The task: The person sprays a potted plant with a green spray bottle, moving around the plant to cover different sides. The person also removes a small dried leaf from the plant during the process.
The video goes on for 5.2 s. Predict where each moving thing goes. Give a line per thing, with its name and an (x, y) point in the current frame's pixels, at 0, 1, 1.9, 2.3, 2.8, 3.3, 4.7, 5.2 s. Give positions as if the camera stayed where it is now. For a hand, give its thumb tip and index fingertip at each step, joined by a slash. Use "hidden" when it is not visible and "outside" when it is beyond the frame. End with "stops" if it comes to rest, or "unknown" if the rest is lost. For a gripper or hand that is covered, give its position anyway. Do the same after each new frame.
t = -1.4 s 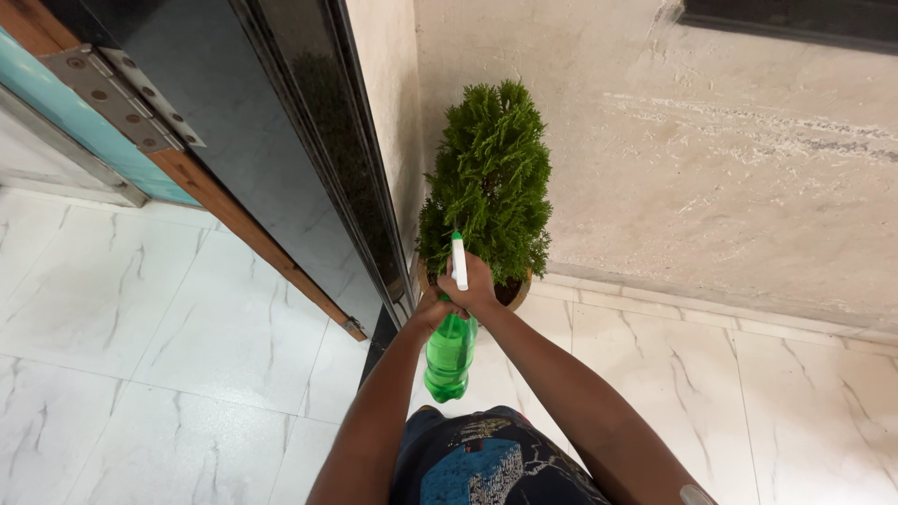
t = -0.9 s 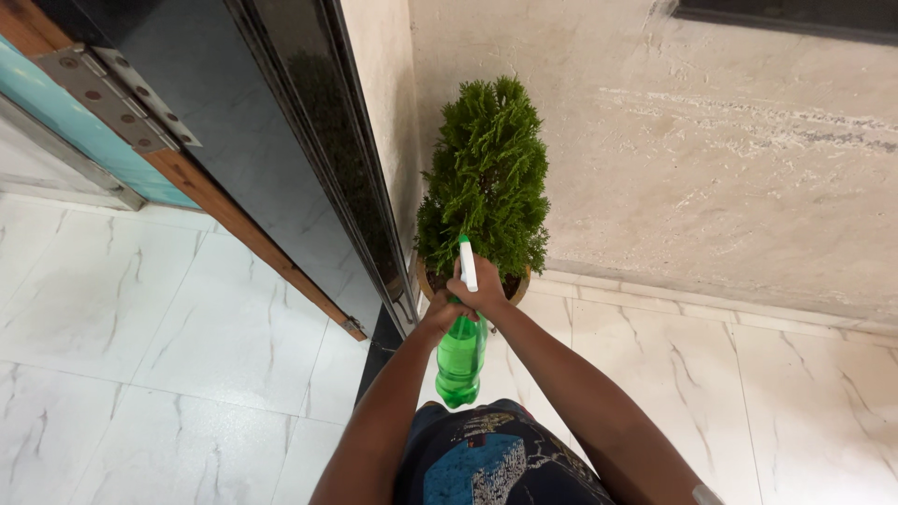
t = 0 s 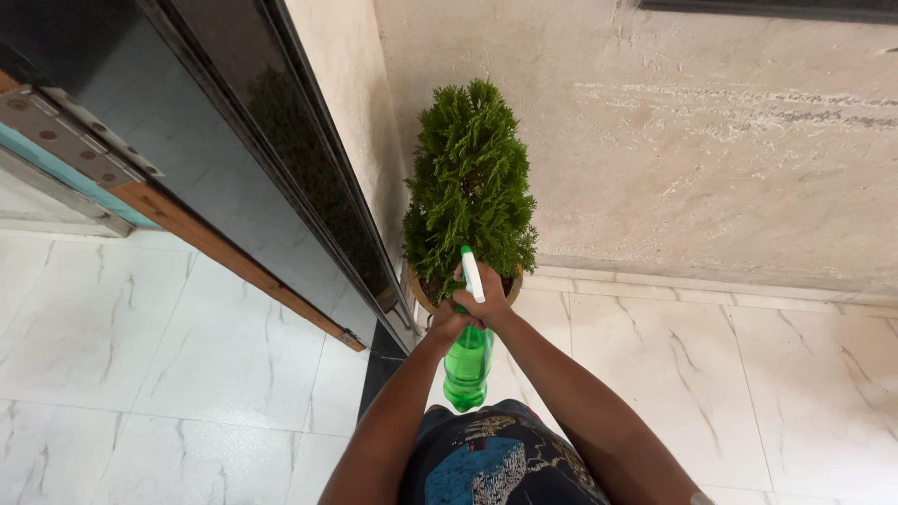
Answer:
green spray bottle: (469, 346) (469, 335) (473, 326) (468, 323) (465, 343) (496, 352) (522, 394) (521, 391)
left hand: (477, 324)/(480, 309) (480, 317)/(483, 298) (479, 304)/(478, 291) (480, 307)/(480, 294) (481, 332)/(478, 318) (510, 340)/(507, 322) (525, 360)/(524, 346) (527, 361)/(527, 353)
right hand: (458, 293)/(459, 278) (458, 287)/(462, 276) (457, 284)/(460, 270) (455, 283)/(457, 266) (447, 310)/(446, 282) (478, 316)/(471, 277) (498, 340)/(497, 327) (500, 340)/(502, 330)

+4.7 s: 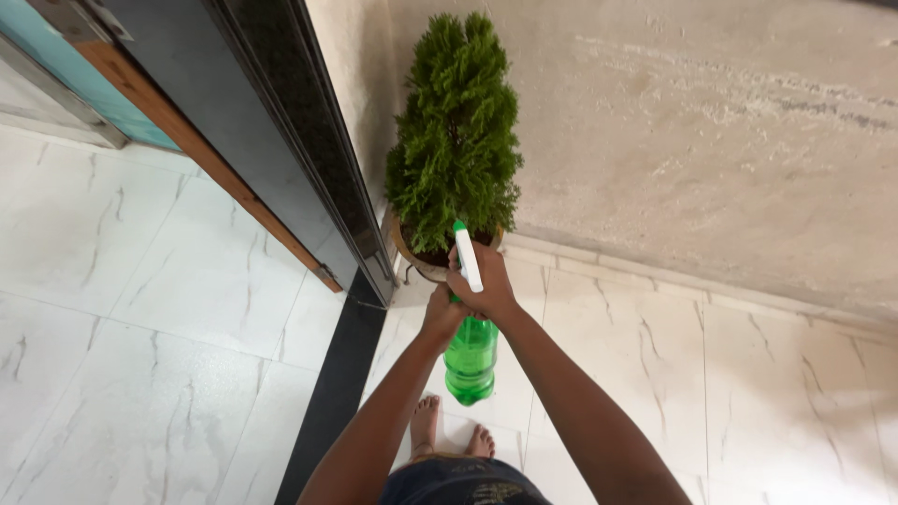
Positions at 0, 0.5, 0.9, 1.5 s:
green spray bottle: (471, 332) (471, 330) (483, 322) (509, 306)
left hand: (480, 300)/(481, 288) (481, 303)/(484, 295) (494, 297)/(496, 289) (517, 284)/(523, 274)
right hand: (452, 275)/(453, 263) (455, 276)/(459, 267) (470, 269)/(468, 252) (501, 248)/(500, 228)

